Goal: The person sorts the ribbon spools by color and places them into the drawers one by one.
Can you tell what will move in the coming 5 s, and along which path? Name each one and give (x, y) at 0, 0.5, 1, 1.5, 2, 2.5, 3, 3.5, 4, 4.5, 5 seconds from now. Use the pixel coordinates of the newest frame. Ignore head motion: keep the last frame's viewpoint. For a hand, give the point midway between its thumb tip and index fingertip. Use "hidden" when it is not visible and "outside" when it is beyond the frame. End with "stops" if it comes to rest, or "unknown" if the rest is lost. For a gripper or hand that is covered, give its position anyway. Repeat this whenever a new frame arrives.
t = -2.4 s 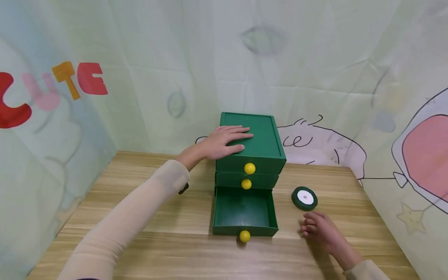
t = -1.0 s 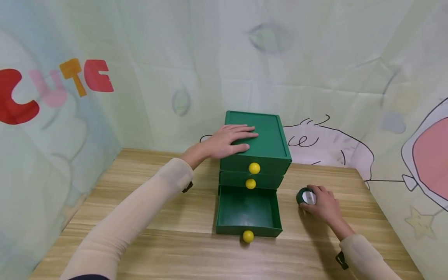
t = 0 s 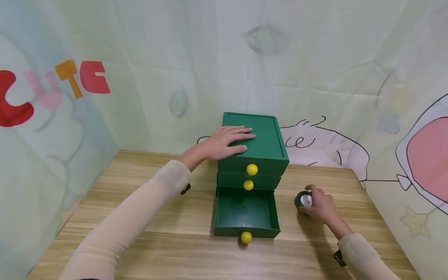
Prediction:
dark green ribbon spool with white center: hidden (305, 201) (307, 202) (305, 204) (303, 201) (293, 202) (280, 202) (263, 209) (255, 211) (251, 211) (248, 214)

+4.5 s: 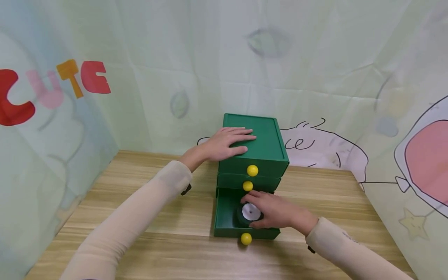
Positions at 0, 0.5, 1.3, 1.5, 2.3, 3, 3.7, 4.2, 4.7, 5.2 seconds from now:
dark green ribbon spool with white center: (251, 212) (248, 215) (247, 222) stops
right hand: (237, 213) (234, 214) (235, 221) (235, 221) (235, 222) (231, 220) (235, 215) (243, 237) (242, 246) (237, 247)

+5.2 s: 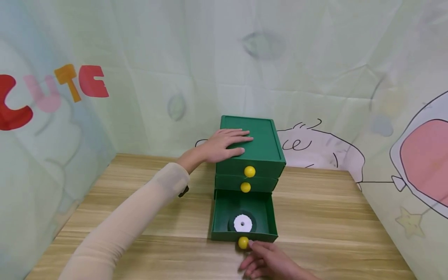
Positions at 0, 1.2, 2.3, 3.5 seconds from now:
dark green ribbon spool with white center: (242, 223) (242, 222) (243, 207) hidden
green drawer with yellow knob: (244, 218) (244, 217) (244, 206) hidden
right hand: (235, 248) (234, 240) (235, 222) unknown

